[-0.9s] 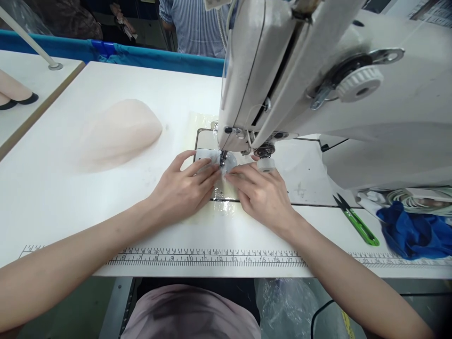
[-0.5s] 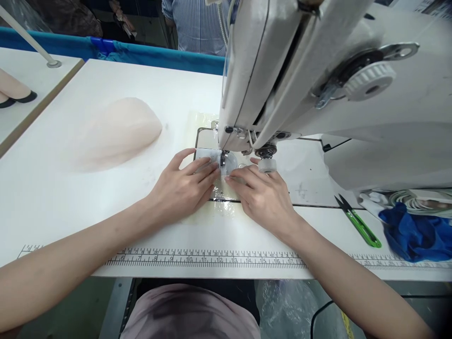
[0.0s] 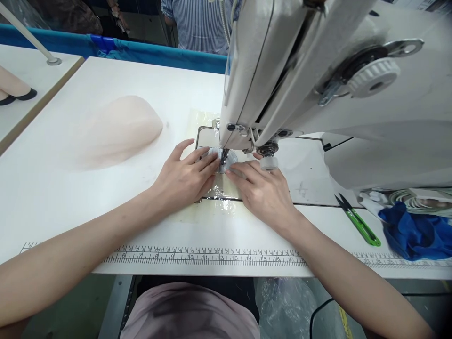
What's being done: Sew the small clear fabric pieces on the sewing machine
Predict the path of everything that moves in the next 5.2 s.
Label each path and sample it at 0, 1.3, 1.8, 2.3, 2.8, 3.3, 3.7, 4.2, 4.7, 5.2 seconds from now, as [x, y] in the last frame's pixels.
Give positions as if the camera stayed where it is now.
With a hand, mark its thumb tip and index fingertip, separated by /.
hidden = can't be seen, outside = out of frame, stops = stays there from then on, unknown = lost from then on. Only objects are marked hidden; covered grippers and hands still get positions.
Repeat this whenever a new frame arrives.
sheer pale pink fabric piece: [222, 165] [203, 188] [148, 260] [82, 207] [111, 116] [125, 122] hidden hidden hidden hidden
sheer pale pink fabric piece: hidden hidden hidden hidden hidden hidden [250, 181] [265, 203] [230, 207] [223, 187]
left hand: [214, 173]/[225, 162] [204, 173]/[197, 181] [130, 237]/[156, 194] [17, 167]/[61, 181] [92, 64]/[105, 74] [122, 128]/[111, 88] unknown
right hand: [241, 175]/[229, 172] [226, 212]/[218, 182] [180, 210]/[164, 226] [126, 190]/[124, 203] [121, 109]/[118, 87] [157, 127]/[145, 114] [264, 182]/[245, 175] [288, 211]/[286, 211] [252, 214]/[239, 200] [228, 185]/[231, 187]

